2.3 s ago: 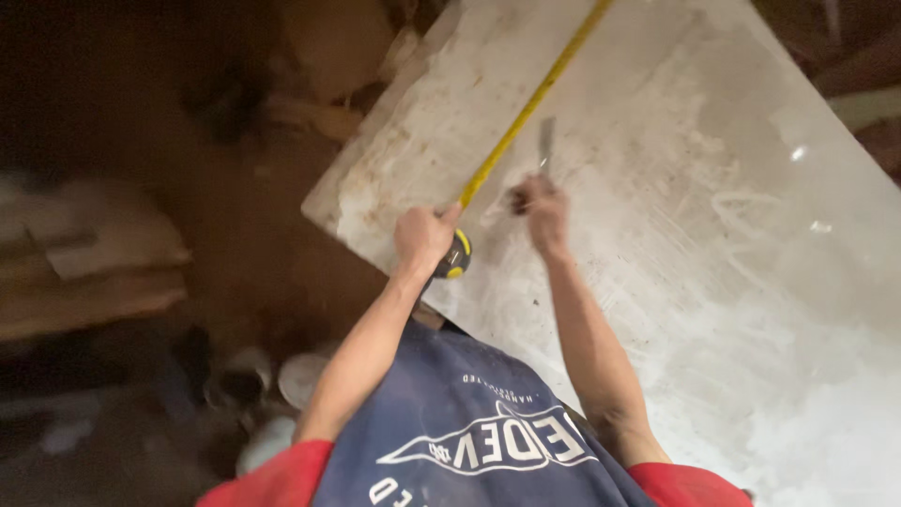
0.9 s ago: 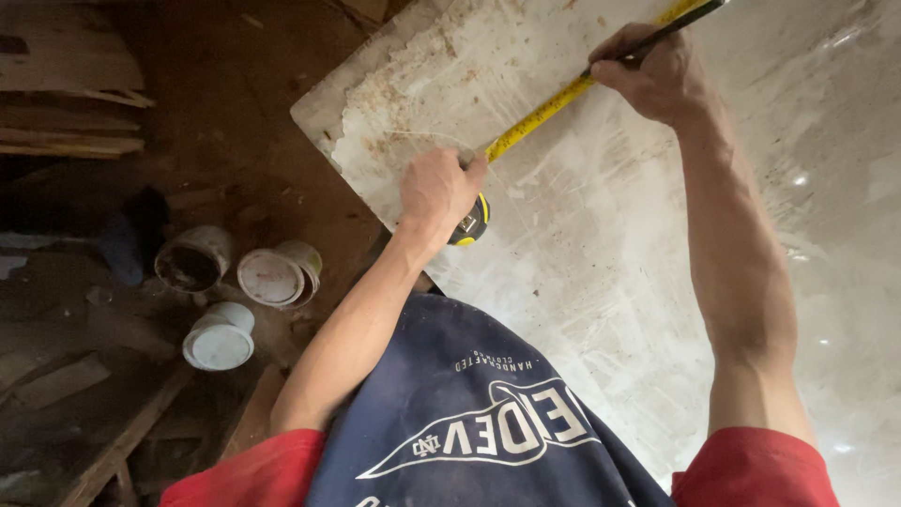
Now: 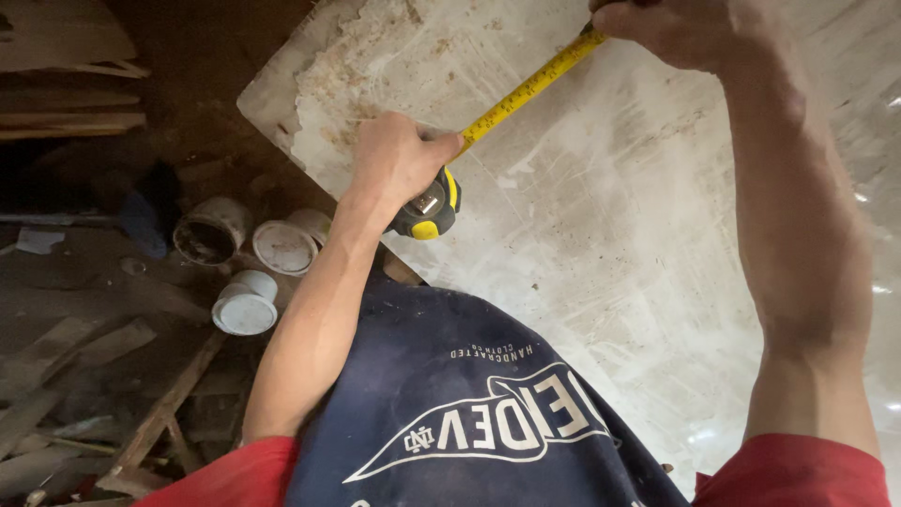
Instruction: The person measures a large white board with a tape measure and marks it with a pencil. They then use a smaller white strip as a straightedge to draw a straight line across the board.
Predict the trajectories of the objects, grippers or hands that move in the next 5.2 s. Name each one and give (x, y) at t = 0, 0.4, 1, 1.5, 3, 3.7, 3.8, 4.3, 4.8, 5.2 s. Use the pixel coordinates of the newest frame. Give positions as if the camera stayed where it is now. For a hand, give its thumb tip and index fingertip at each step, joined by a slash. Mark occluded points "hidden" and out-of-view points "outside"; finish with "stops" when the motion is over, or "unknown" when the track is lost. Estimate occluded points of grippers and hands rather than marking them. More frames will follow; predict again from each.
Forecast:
yellow and black tape measure: (428, 206) (429, 206) (431, 206) (431, 228) (450, 251) (614, 301) (615, 327) hidden hidden hidden
black pencil: (602, 17) (608, 13) outside outside (570, 220) (656, 307) (641, 347) (538, 448) (512, 478) (534, 490)
left hand: (459, 141)/(440, 149) (461, 141)/(443, 147) (461, 139)/(435, 157) (471, 177)/(448, 180) (494, 217)/(469, 205) (515, 277)/(502, 262) (513, 298)/(496, 289) (510, 403)/(502, 405) (549, 450)/(555, 454) (574, 469)/(577, 470)
right hand: (605, 23)/(611, 17) (598, 25)/(604, 19) (595, 21)/(598, 7) (609, 7)/outside (553, 233)/(524, 224) (610, 308)/(616, 313) (605, 349)/(599, 343) (526, 450)/(514, 436) (512, 471)/(512, 462) (538, 480)/(530, 473)

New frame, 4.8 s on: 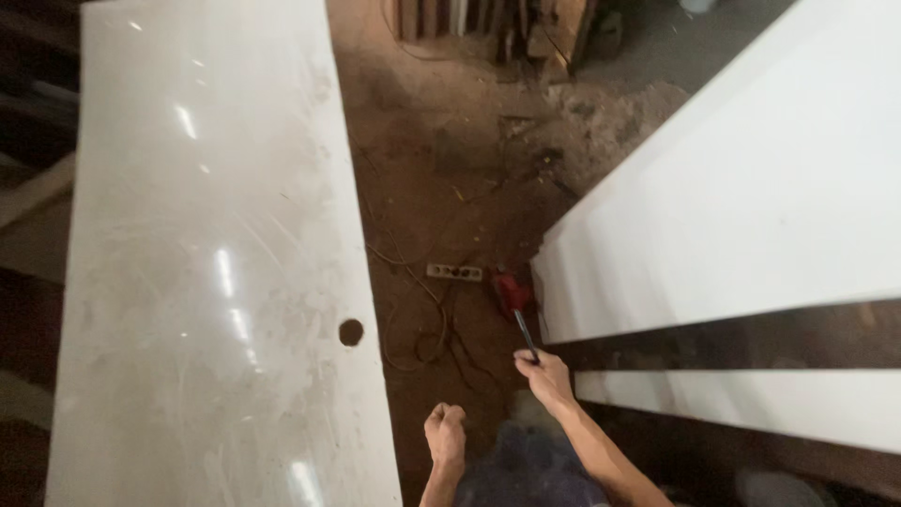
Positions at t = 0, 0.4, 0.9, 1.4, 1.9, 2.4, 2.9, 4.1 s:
black pencil: (527, 335) (519, 263) (522, 152) (485, 93) outside outside outside outside
left hand: (457, 412)/(448, 421) (450, 325)/(445, 332) (454, 200)/(447, 207) (424, 101)/(418, 104) outside (303, 10)/(306, 19) outside outside
right hand: (519, 361)/(518, 355) (506, 281)/(513, 288) (507, 174)/(522, 181) (456, 114)/(461, 117) (358, 6)/(366, 6) outside outside outside

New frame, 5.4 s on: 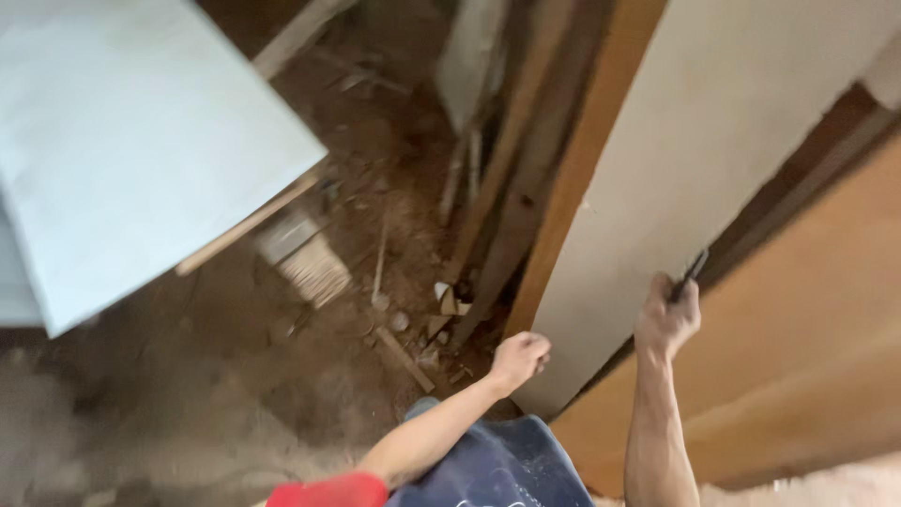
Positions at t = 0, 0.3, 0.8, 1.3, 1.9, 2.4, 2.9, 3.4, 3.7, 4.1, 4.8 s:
black pencil: (688, 276) (581, 287) (338, 244) (362, 306) (334, 381) (330, 365) (263, 258) (354, 299) (289, 235) (283, 253) (261, 306)
long off-white plywood strip with chipped edge: (690, 155) (568, 120) (290, 149) (188, 204) (202, 229) (218, 245) (193, 201) (242, 215) (191, 179) (142, 147) (131, 183)
left hand: (543, 340)/(544, 347) (458, 283)/(427, 266) (296, 283)/(315, 279) (123, 254)/(164, 255) (158, 260)/(179, 268) (220, 358)/(232, 361) (230, 317)/(236, 317) (252, 283)/(256, 286) (238, 295)/(249, 296) (231, 298)/(238, 291) (154, 280)/(158, 282)
right hand: (668, 276)/(666, 283) (550, 286)/(547, 286) (324, 255)/(329, 244) (361, 299)/(358, 288) (316, 344)/(326, 339) (316, 370)/(335, 370) (263, 272)/(271, 273) (341, 301)/(360, 308) (280, 245)/(301, 250) (280, 263)/(295, 267) (248, 321)/(248, 319)

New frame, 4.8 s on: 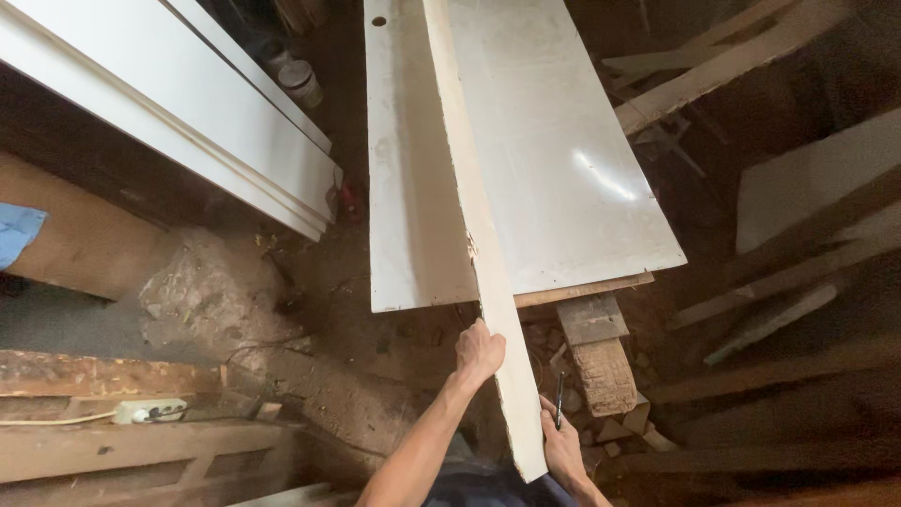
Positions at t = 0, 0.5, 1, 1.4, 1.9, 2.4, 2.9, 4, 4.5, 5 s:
black pencil: (559, 400) (570, 399) (593, 415) (614, 384) (751, 475) outside outside outside (707, 470) outside
long off-white plywood strip with chipped edge: (472, 197) (476, 181) (477, 177) (504, 203) (521, 224) (513, 223) (547, 219) (577, 234) (518, 207) (518, 230)
left hand: (495, 335)/(489, 331) (501, 340)/(497, 332) (494, 356)/(502, 346) (492, 318)/(509, 310) (505, 295)/(521, 292) (524, 269)/(558, 267) (524, 240)/(562, 235) (546, 271)/(566, 269) (542, 340)/(531, 315) (542, 326)/(524, 295)
right hand: (543, 411)/(534, 401) (558, 412)/(552, 399) (590, 420)/(593, 410) (590, 424)/(593, 385) (645, 466)/(609, 465) (627, 450)/(664, 493) (688, 438)/(718, 490) (736, 458)/outside (648, 478)/(671, 487) (574, 486)/(603, 500)

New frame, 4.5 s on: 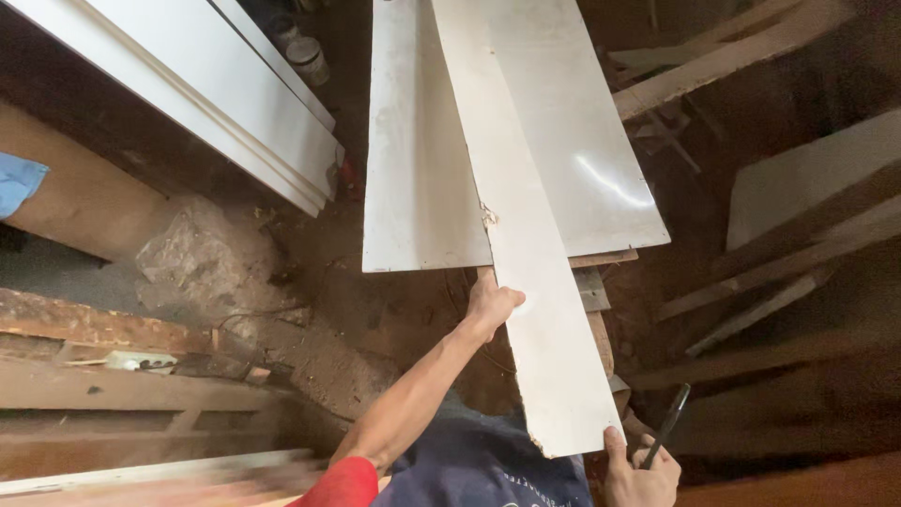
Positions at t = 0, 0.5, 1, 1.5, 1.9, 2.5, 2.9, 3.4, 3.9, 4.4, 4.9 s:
black pencil: (666, 425) (565, 467) (565, 442) (535, 277) (624, 241) (610, 400) (619, 490) (675, 469) (826, 398) outside outside
long off-white plywood strip with chipped edge: (504, 169) (501, 185) (520, 186) (546, 197) (543, 199) (542, 257) (525, 257) (591, 202) (822, 124) outside outside
left hand: (518, 296)/(510, 275) (519, 281)/(504, 254) (537, 292)/(534, 274) (587, 364)/(594, 366) (562, 419)/(570, 417) (503, 212)/(525, 237) (510, 216)/(518, 230) (585, 209)/(582, 225) (736, 333)/(721, 316) (833, 452)/(805, 412) outside
right hand: (610, 432)/(632, 442) (535, 420)/(560, 434) (560, 409)/(582, 418) (560, 310)/(572, 313) (627, 277)/(634, 285) (663, 405)/(658, 426) (682, 495)/outside (680, 463)/(677, 466) outside outside outside

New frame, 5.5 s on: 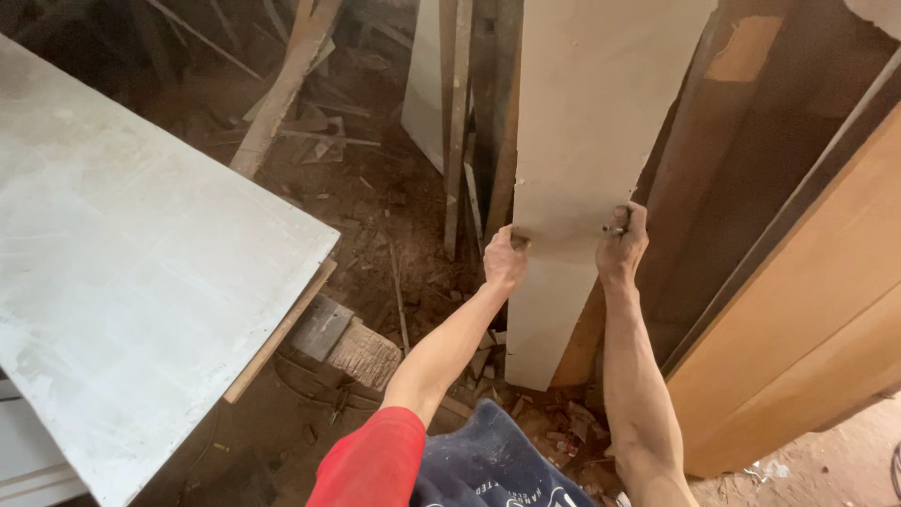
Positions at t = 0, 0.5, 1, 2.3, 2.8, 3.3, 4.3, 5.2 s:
black pencil: (615, 230) (624, 164) hidden outside outside outside outside outside
long off-white plywood strip with chipped edge: (591, 127) (616, 136) (533, 296) hidden hidden hidden hidden hidden
left hand: (528, 243)/(515, 226) (519, 339)/(506, 321) (431, 385)/(421, 381) outside outside outside outside outside
right hand: (624, 213)/(616, 212) (641, 178)/(641, 169) unknown

